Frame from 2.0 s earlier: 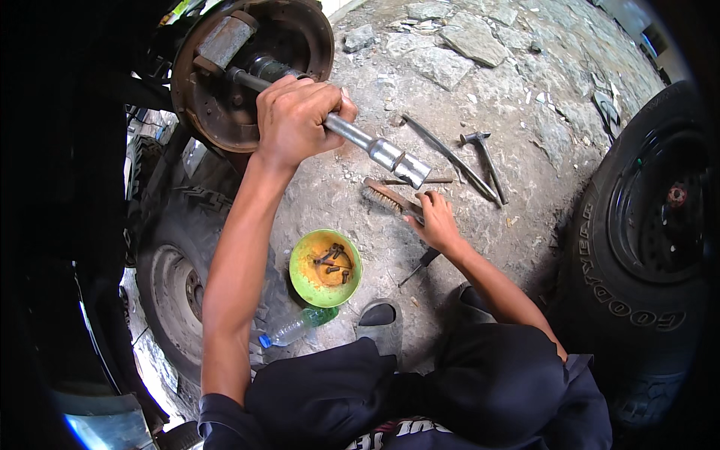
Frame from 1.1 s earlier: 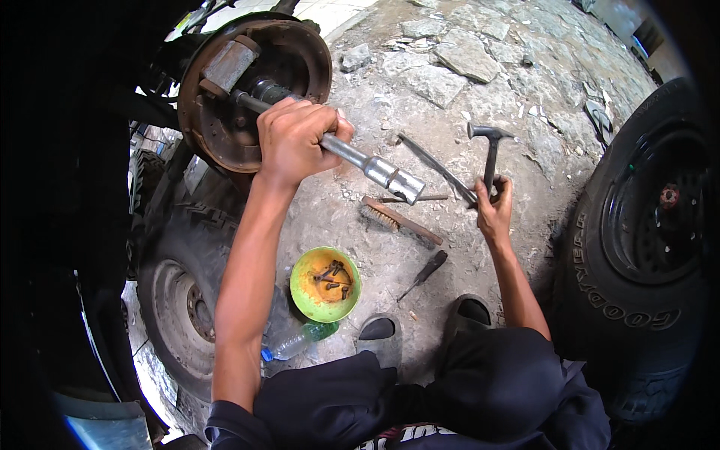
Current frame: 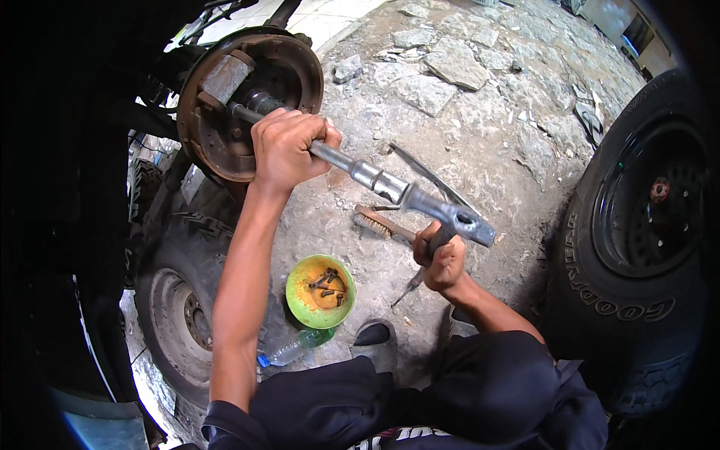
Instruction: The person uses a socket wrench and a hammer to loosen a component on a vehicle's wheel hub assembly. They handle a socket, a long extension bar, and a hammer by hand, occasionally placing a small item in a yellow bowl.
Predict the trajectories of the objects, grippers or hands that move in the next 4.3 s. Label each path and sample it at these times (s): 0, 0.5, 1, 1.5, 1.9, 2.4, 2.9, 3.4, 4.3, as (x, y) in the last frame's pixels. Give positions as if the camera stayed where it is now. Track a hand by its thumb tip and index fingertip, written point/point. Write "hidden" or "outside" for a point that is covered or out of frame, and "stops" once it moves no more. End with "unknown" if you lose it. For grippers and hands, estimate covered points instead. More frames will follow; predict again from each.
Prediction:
steel hammer with dark handle: (443, 231) (472, 273) (462, 265) (426, 237) (473, 252) (437, 241) (444, 236) (469, 177) (473, 180)
right hand: (459, 264)/(429, 252) (462, 283)/(427, 260) (449, 276)/(422, 259) (438, 268)/(416, 253) (469, 266)/(435, 250) (431, 265)/(418, 260) (461, 266)/(430, 252) (468, 186)/(475, 185) (445, 182)/(456, 193)

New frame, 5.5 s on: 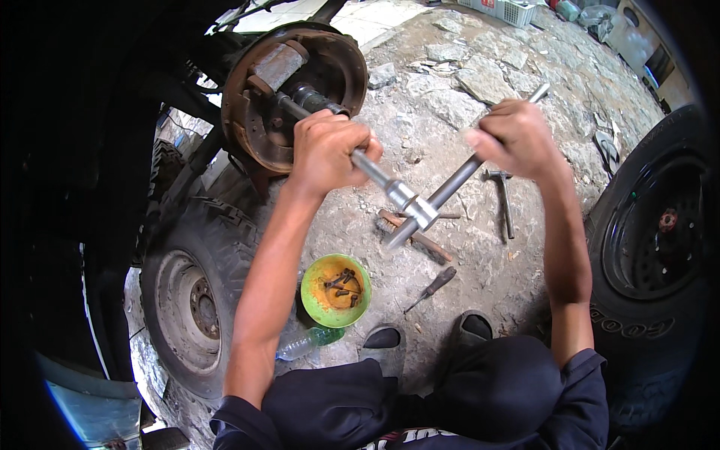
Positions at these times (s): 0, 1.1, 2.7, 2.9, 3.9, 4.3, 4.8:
chrome socket wrench with long extension: (357, 157) (357, 146) (355, 150) (358, 151) (339, 143) (344, 155) (352, 155)
long dark steel handle bar: (465, 171) (430, 214) (429, 221) (432, 222) (499, 123) (541, 133) (583, 116)
left hand: (372, 141)/(358, 150) (359, 183)/(347, 146) (330, 134)/(361, 150) (332, 135)/(362, 150) (325, 125)/(358, 131) (323, 133)/(349, 138) (330, 131)/(355, 140)
right hand: (460, 145)/(490, 151) (496, 70)/(508, 83) (472, 179)/(462, 192) (462, 186)/(448, 201) (415, 188)/(421, 153) (488, 148)/(475, 106) (618, 63)/(582, 54)

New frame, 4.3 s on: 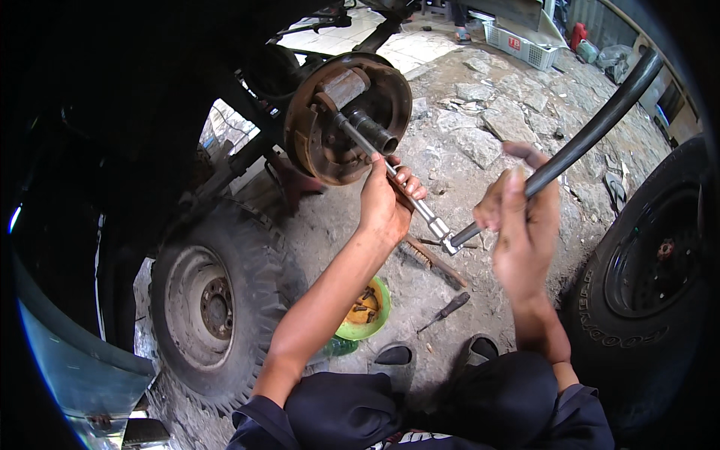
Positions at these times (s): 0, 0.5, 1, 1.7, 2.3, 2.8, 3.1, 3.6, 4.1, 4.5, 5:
chrome socket wrench with long extension: (393, 175) (399, 177) (397, 180) (407, 171) (403, 157) (403, 153) (410, 160) (416, 163) (413, 159) stops
long dark steel handle bar: (557, 165) (588, 156) (462, 238) hidden hidden (465, 247) stops
left hand: (376, 153)/(399, 162) (382, 153)/(403, 163) (376, 152)/(399, 164) (380, 148)/(411, 155) (384, 128)/(389, 146) (379, 127)/(395, 134) (366, 124)/(385, 139) (365, 127)/(385, 133) (368, 134)/(388, 131) stops
right hand: (519, 176)/(511, 145) (616, 114)/(591, 108) (464, 247)/(467, 248) (461, 188)/(427, 200) (437, 196)/(434, 199) (441, 191)/(446, 177) (444, 184)/(436, 210) (460, 176)/(443, 204) (453, 185)/(454, 197) (451, 194)/(457, 179) (445, 192)/(457, 200)

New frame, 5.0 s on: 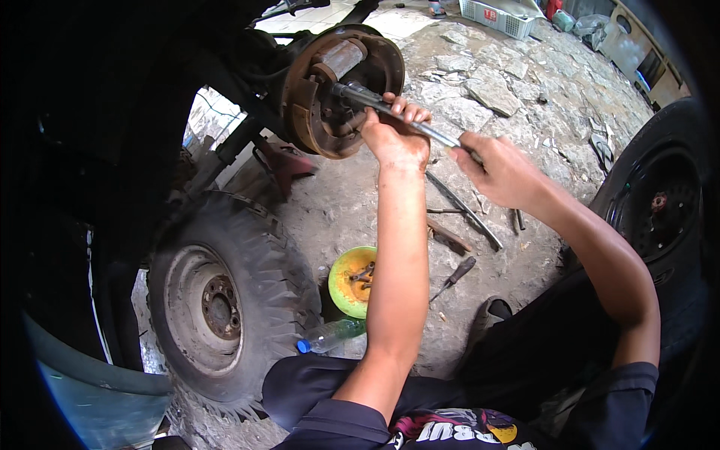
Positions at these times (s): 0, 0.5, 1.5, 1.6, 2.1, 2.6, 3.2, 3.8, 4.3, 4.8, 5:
left hand: (369, 104)/(388, 99) (362, 105)/(381, 102) (363, 105)/(382, 101) (362, 106)/(381, 104) (365, 105)/(387, 96) (367, 104)/(384, 96) (370, 111)/(390, 103) (409, 118)/(419, 122) (412, 113)/(417, 112) (409, 104)/(407, 112) (410, 113)/(406, 116)
right hand: (452, 154)/(462, 161) (460, 148)/(449, 171) (457, 150)/(463, 166) (463, 137)/(454, 169) (453, 151)/(474, 159) (460, 171)/(475, 172) (477, 172)/(481, 179) (470, 178)/(479, 189) (463, 168)/(466, 180) (462, 163)/(480, 162) (452, 153)/(462, 179)

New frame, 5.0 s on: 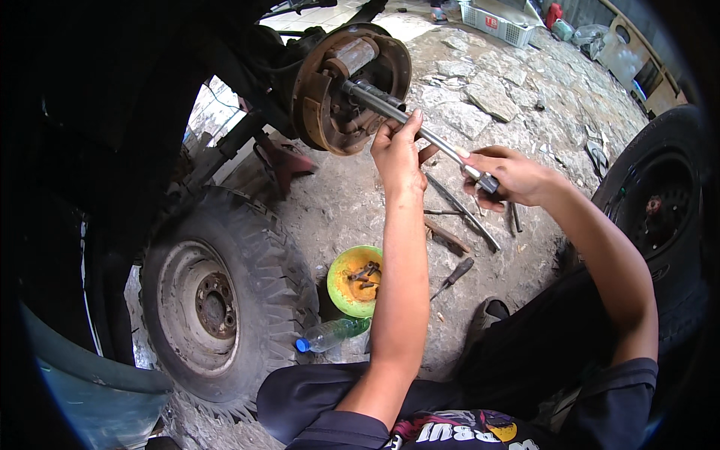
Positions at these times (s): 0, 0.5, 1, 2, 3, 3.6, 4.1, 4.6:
left hand: (415, 111)/(411, 115) (411, 107)/(420, 112) (411, 105)/(416, 107) (400, 103)/(409, 100) (408, 104)/(408, 104) (403, 98)/(411, 99) (410, 102)/(414, 106) (404, 106)/(412, 107)
right hand: (456, 151)/(464, 178) (464, 133)/(459, 143) (456, 154)/(458, 141) (461, 134)/(446, 161) (457, 162)/(467, 160) (457, 160)/(468, 167) (461, 149)/(471, 148) (462, 151)/(460, 140)

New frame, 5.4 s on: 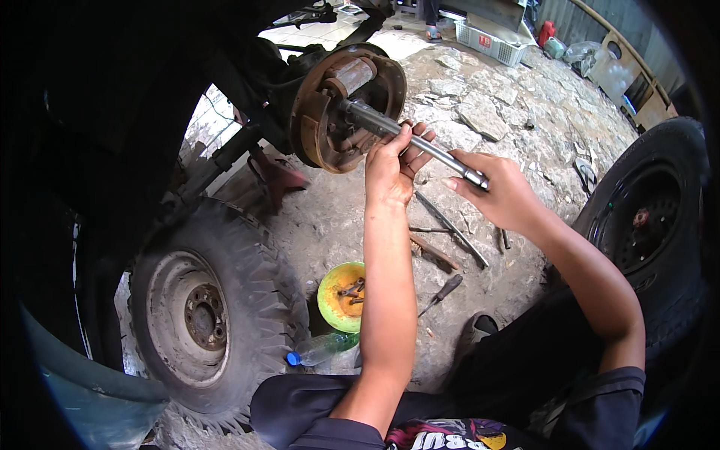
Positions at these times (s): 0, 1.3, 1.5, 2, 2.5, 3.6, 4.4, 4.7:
left hand: (404, 127)/(411, 124) (380, 125)/(406, 126) (365, 125)/(399, 139) (379, 122)/(407, 124) (383, 117)/(394, 135) (380, 122)/(386, 139) (373, 128)/(395, 133) (371, 116)/(383, 137)
right hand: (453, 177)/(455, 162) (457, 172)/(464, 180) (468, 172)/(463, 205) (475, 195)/(489, 200) (461, 176)/(466, 198) (460, 166)/(454, 194) (454, 185)/(460, 182) (447, 172)/(446, 191)

